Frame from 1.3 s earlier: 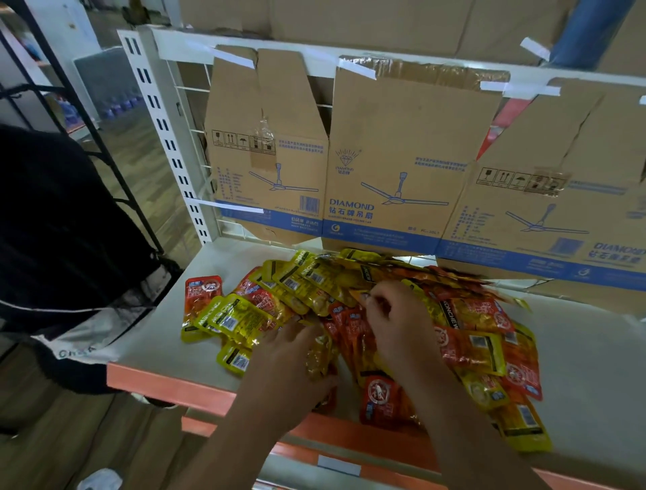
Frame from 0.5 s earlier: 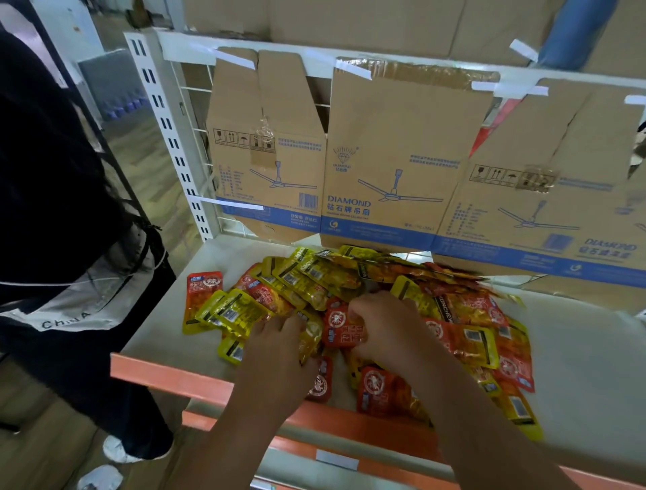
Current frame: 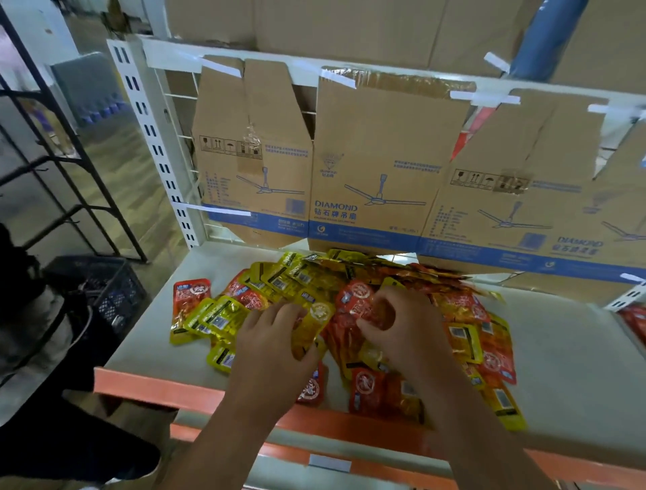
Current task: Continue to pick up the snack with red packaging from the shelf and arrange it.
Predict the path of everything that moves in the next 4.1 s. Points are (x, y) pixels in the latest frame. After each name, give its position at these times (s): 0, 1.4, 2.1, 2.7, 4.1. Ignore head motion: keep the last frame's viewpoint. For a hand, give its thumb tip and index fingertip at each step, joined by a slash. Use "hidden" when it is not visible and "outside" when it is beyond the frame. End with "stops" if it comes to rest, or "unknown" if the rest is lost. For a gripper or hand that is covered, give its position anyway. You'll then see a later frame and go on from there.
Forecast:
yellow snack packet: (313, 323) outside outside outside outside
red snack packet: (357, 305) outside outside outside outside
left hand: (311, 345)/(301, 314) outside outside outside outside
right hand: (356, 322)/(371, 307) outside outside outside outside

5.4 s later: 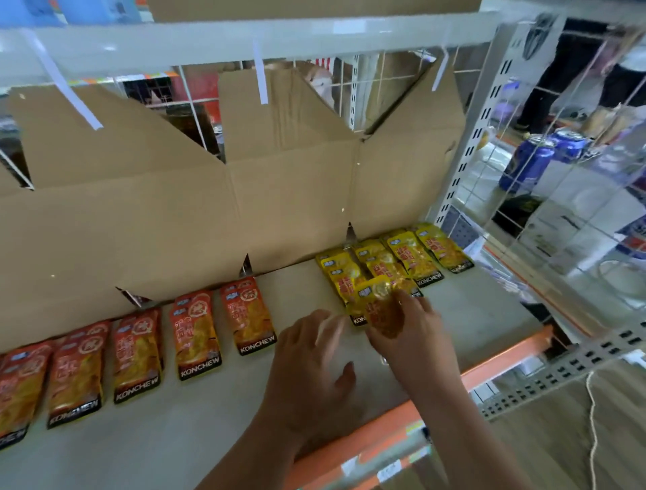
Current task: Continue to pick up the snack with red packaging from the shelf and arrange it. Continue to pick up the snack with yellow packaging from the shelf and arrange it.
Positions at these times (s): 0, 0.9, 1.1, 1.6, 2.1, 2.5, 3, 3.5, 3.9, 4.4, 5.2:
yellow snack packet: (382, 305) (421, 253) (418, 254) (418, 252) (424, 254) (420, 264) hidden hidden hidden hidden hidden
left hand: (352, 367)/(342, 319) (361, 341)/(350, 300) (358, 341)/(348, 302) (357, 341)/(347, 302) (357, 338)/(348, 301) (300, 354)/(288, 310) outside unknown
right hand: (367, 329)/(394, 292) (413, 266)/(431, 254) (410, 267)/(429, 258) (408, 266)/(427, 253) (421, 270)/(434, 257) (353, 314)/(364, 292) outside unknown

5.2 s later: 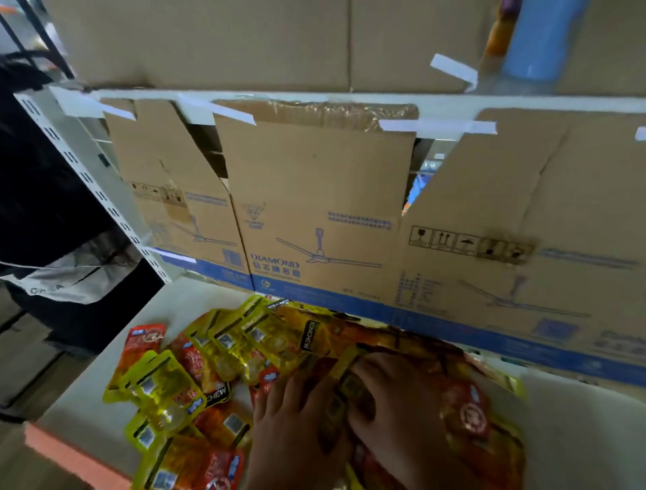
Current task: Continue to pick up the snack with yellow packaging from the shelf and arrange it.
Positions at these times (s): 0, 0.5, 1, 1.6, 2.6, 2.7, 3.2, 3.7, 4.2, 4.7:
yellow snack packet: (351, 372) (345, 374) (405, 372) (418, 417) (402, 419) (397, 434) (394, 423) (397, 429) (434, 446) outside
yellow snack packet: hidden hidden (340, 400) (339, 401) (303, 447) (299, 424) (301, 391) (294, 398) (320, 409) outside
left hand: (352, 441)/(341, 382) (344, 426)/(334, 376) (331, 419)/(331, 400) (333, 415)/(330, 392) (279, 435)/(296, 411) (298, 445)/(308, 421) (310, 438)/(313, 407) (314, 436)/(292, 402) (321, 453)/(322, 409) outside
right hand: (348, 413)/(350, 380) (351, 393)/(352, 388) (439, 362)/(423, 364) (386, 445)/(432, 391) (383, 452)/(413, 390) (397, 474)/(390, 398) (373, 468)/(380, 456) (375, 468)/(406, 425) (409, 485)/(442, 439) outside

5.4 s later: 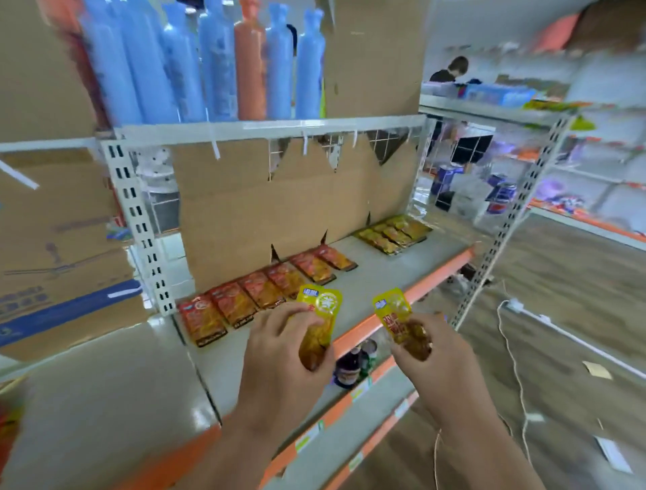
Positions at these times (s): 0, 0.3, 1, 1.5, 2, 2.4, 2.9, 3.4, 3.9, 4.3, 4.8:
yellow snack packet: (402, 322) (432, 297) (444, 244) (428, 231) (412, 228) (410, 228) (413, 228) (418, 231) stops
yellow snack packet: (317, 322) (358, 283) (399, 236) (409, 232) (405, 236) (404, 238) (405, 237) (404, 235) (393, 236) (390, 239) (388, 239)
left hand: (329, 351)/(320, 325) (364, 303)/(361, 286) (406, 247)/(402, 239) (417, 242)/(413, 236) (414, 249)/(409, 242) (413, 250)/(408, 243) (415, 249)/(409, 241) (414, 247)/(408, 239) (406, 241)/(395, 239) (402, 244)/(391, 242) (401, 243)/(390, 242)
right hand: (390, 351)/(398, 328) (423, 314)/(429, 297) (439, 251)/(442, 239) (430, 231)/(433, 227) (419, 231)/(422, 227) (418, 232)/(421, 227) (421, 229)/(422, 223) (414, 230)/(414, 222) (405, 226)/(403, 221) stops

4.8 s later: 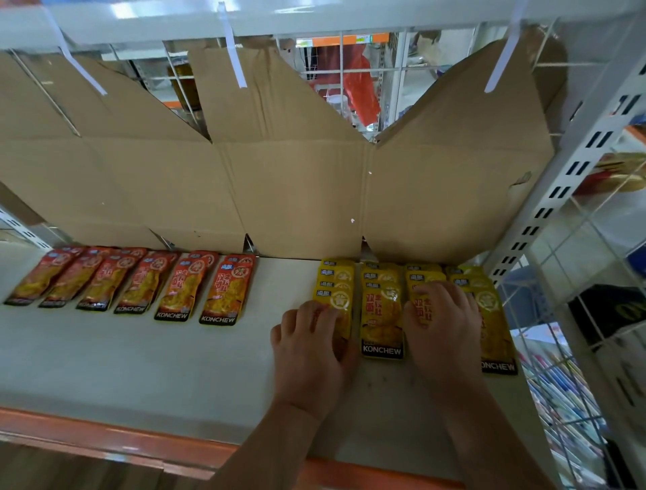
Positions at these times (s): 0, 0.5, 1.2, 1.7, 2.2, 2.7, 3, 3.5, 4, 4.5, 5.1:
left hand: (355, 337)/(340, 319) (356, 337)/(339, 320) (356, 336)/(337, 317) (352, 343)/(335, 320) (355, 338)/(334, 316) (354, 338)/(335, 316) (348, 339)/(330, 312) (358, 333)/(337, 307) (356, 333)/(334, 310) (358, 337)/(335, 315) (299, 335)/(272, 282)
right hand: (409, 305)/(416, 294) (408, 306)/(414, 295) (408, 308)/(414, 295) (410, 310)/(416, 296) (409, 310)/(414, 298) (408, 311)/(413, 300) (410, 311)/(415, 300) (410, 312)/(415, 302) (409, 312)/(413, 301) (404, 313)/(410, 303) (320, 328)/(333, 281)

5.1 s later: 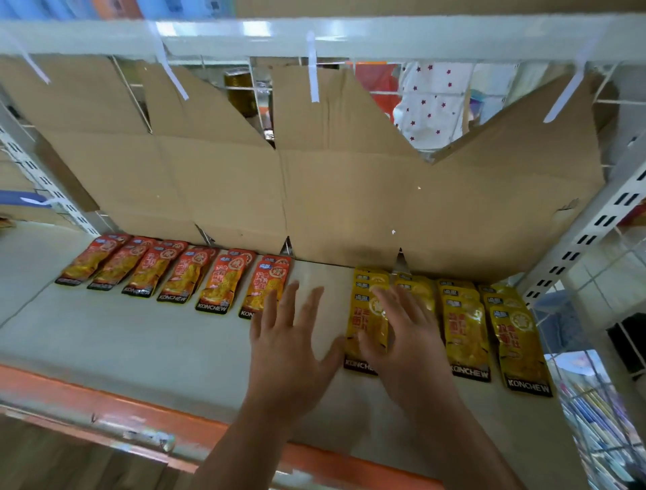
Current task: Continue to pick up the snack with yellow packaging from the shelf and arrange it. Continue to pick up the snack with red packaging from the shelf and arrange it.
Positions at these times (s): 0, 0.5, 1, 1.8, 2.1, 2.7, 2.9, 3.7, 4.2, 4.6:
left hand: (342, 335)/(317, 283) (36, 327)/(25, 275) outside outside outside outside outside outside outside outside
right hand: (362, 331)/(374, 287) (82, 328)/(122, 262) outside outside outside outside outside outside outside outside

